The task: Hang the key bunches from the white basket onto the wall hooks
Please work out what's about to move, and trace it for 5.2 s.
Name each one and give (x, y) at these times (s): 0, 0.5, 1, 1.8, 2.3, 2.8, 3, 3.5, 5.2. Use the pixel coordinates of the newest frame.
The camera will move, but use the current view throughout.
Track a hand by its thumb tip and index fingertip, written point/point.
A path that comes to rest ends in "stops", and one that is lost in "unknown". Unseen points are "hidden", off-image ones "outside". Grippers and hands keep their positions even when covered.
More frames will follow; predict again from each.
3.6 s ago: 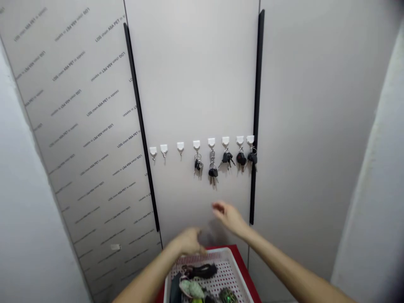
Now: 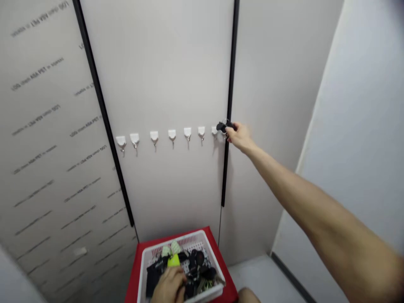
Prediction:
black strap keychain with neon yellow fob and pale green charm: (172, 258) (172, 258) (172, 258) (167, 278) (168, 285) (165, 276) (161, 265) (148, 219) (127, 190)
right hand: (226, 132)/(225, 133) (186, 229)/(190, 237) (187, 186)/(187, 208) (164, 257)/(165, 267) (177, 265)/(173, 261) (173, 245)/(174, 247) (171, 229)/(173, 229) (143, 182)/(146, 176) (124, 150)/(123, 155)

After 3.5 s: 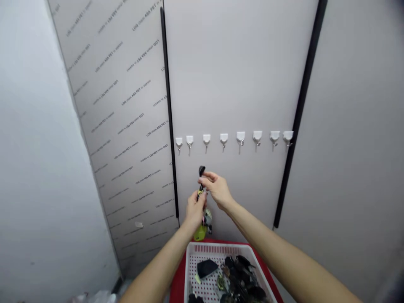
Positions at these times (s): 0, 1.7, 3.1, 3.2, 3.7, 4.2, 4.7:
black strap keychain with neon yellow fob and pale green charm: (203, 215) (178, 185) (182, 189) stops
braided leather strap keychain with black fob: (207, 268) (207, 268) (216, 233) (214, 217) (193, 173) stops
metal key bunch with green-gold bell: (222, 284) (222, 284) (222, 284) (222, 284) (222, 284) (222, 284) (230, 292)
left hand: (206, 193)/(206, 200) (176, 161)/(177, 159) (218, 234)/(222, 238) (211, 212)/(214, 215) (192, 169)/(196, 173) (194, 198)/(193, 188) (221, 288)/(222, 291)
right hand: (200, 180)/(201, 176) (181, 150)/(179, 155) (214, 218)/(209, 217) (206, 196)/(203, 190) (189, 155)/(188, 154) (213, 217)/(209, 215) (253, 299)/(238, 288)

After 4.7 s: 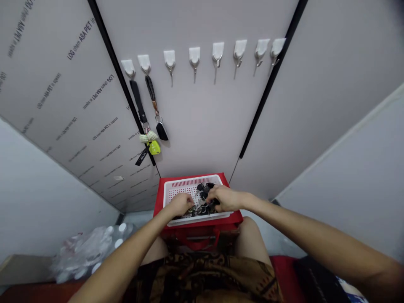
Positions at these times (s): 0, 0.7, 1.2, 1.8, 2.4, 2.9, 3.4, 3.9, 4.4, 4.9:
metal key bunch with green-gold bell: (198, 207) (185, 193) (183, 182) (188, 176) (189, 169) (181, 154) (168, 141) (170, 90) (172, 95) (172, 95)
left hand: (193, 206)/(194, 207) (184, 185)/(186, 184) (181, 175)/(185, 175) (186, 177)/(188, 174) (187, 167)/(188, 167) (175, 142)/(181, 145) (172, 125)/(173, 128) (167, 69)/(167, 69) (180, 136)/(183, 131) (195, 199)/(196, 193)
right hand: (216, 206)/(206, 203) (190, 199)/(187, 199) (189, 165)/(189, 171) (201, 157)/(201, 163) (184, 156)/(186, 164) (176, 132)/(177, 139) (176, 131)/(176, 126) (172, 67)/(170, 77) (192, 133)/(188, 134) (207, 189)/(205, 189)

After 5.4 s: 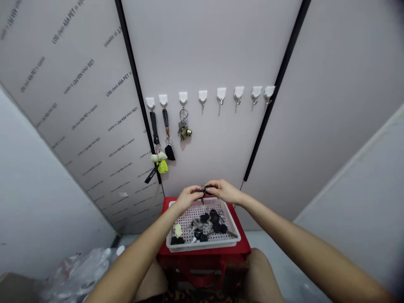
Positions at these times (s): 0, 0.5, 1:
small bunch of oval black-headed keys: (204, 192) (200, 169) (201, 112)
left hand: (204, 194)/(207, 192) (199, 162)/(200, 162) (199, 120)/(202, 109)
right hand: (206, 190)/(201, 191) (203, 162)/(201, 166) (204, 101)/(203, 106)

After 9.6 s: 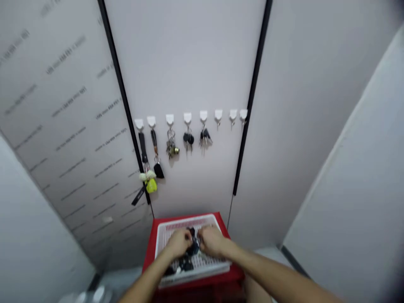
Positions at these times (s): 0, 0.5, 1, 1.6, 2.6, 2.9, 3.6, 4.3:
black key bunch with silver clip: (194, 242) (195, 211) (221, 139) (217, 144) stops
compact bunch of round black-headed keys: (188, 233) (188, 233) (188, 233) (188, 233) (219, 189) (237, 137) (240, 128) (237, 128)
left hand: (188, 241)/(192, 240) (196, 203)/(196, 208) (217, 137)/(217, 138) (193, 214)/(195, 208) (215, 190)/(217, 189) (229, 142)/(228, 139) (228, 127)/(231, 123) (222, 145)/(226, 142)
right hand: (201, 242)/(201, 240) (208, 207)/(207, 209) (224, 117)/(223, 119) (209, 178)/(203, 174) (220, 178)/(216, 177) (238, 130)/(236, 129) (239, 124)/(239, 124) (238, 118)/(234, 117)

